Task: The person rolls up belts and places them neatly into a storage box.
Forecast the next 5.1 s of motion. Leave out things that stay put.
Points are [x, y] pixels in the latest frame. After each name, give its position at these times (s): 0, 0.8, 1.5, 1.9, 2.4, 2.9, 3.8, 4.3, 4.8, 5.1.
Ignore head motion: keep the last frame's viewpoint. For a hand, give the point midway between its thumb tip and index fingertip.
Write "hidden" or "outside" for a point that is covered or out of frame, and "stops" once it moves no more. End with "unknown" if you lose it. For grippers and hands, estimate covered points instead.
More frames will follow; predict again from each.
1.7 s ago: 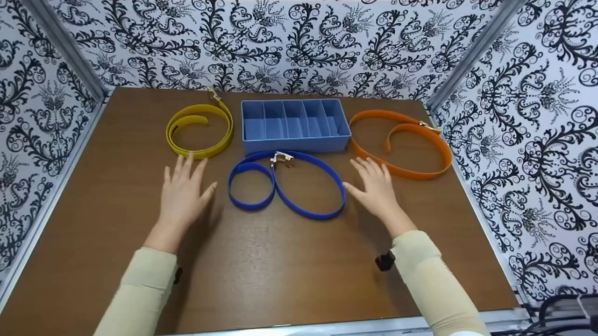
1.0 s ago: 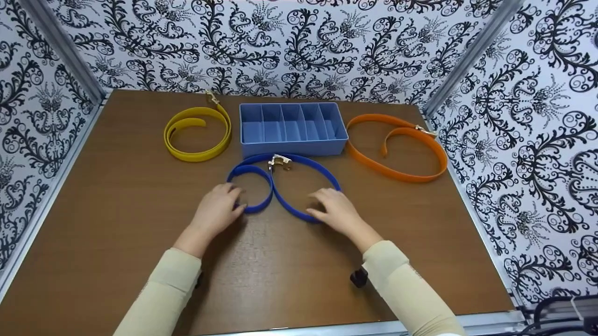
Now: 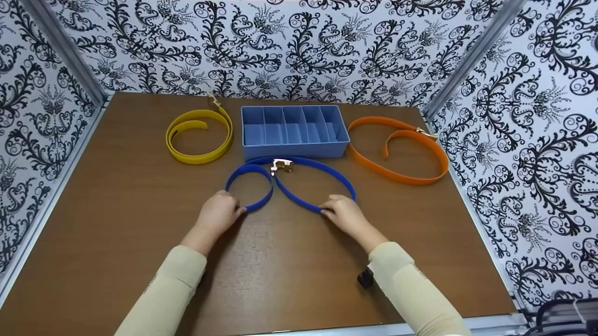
right hand: [322, 212] [357, 203] [354, 203] [329, 203] [304, 193] [306, 196] [318, 206] [328, 213] [350, 211] [362, 214]

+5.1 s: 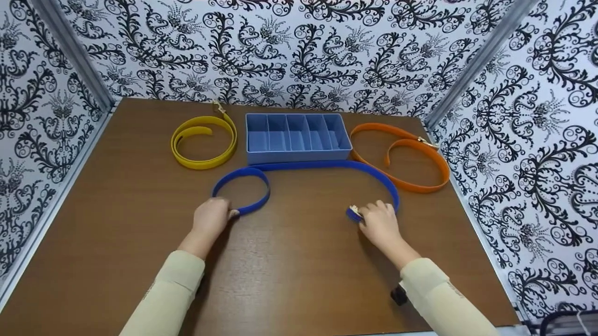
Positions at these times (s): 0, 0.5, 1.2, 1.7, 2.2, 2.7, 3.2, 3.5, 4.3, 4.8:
left hand: [234, 216] [234, 216] [235, 216] [238, 217] [250, 218] [263, 212] [267, 216] stops
right hand: [363, 221] [388, 217] [377, 207] [361, 204] [321, 201] [301, 206] [301, 194] [300, 197] [304, 206] [304, 208]

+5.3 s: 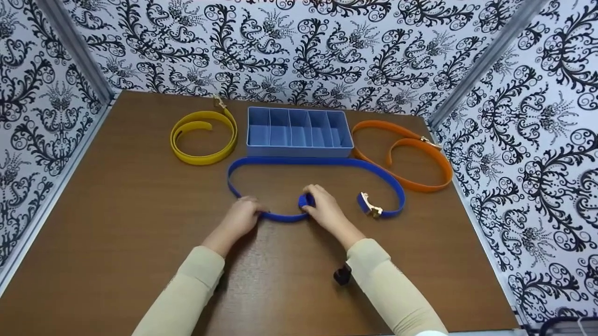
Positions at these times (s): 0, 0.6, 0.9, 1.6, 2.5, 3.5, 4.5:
left hand: [265, 213] [264, 212] [279, 219] [288, 219] [286, 215] [284, 216] [272, 213]
right hand: [303, 203] [296, 209] [295, 214] [295, 212] [295, 212] [297, 219] [291, 224]

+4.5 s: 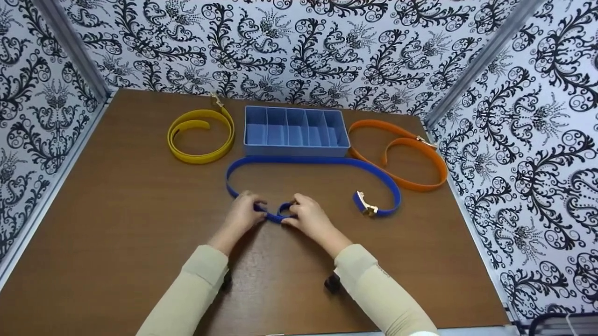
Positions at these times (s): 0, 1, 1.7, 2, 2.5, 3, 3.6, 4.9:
left hand: [268, 211] [276, 210] [254, 195] [242, 188] [245, 188] [243, 189] stops
right hand: [288, 222] [286, 215] [278, 210] [278, 214] [278, 213] [279, 214] [265, 215] [256, 219]

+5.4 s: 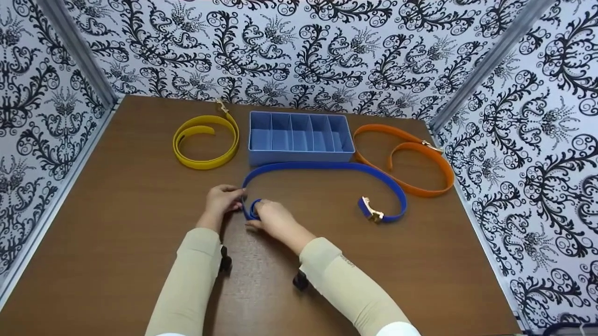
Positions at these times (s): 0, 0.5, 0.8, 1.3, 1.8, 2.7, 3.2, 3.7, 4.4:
blue belt with gold buckle: [304, 165] [302, 167] [301, 168] [299, 169] [297, 170] [294, 171] [293, 171] stops

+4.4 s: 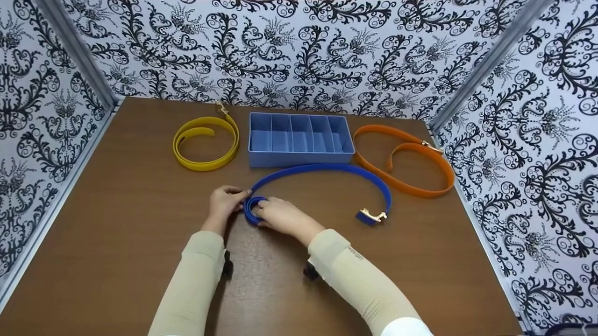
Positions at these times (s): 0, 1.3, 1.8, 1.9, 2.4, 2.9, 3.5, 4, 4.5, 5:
blue belt with gold buckle: [288, 172] [283, 172] [282, 172] [282, 172] [280, 174] [281, 174] [282, 180] stops
left hand: [248, 193] [248, 193] [248, 194] [248, 193] [250, 201] [251, 200] [259, 207] [266, 207] stops
right hand: [258, 223] [257, 230] [254, 225] [253, 225] [257, 226] [268, 208] [275, 209] [272, 209] [283, 207] [285, 211]

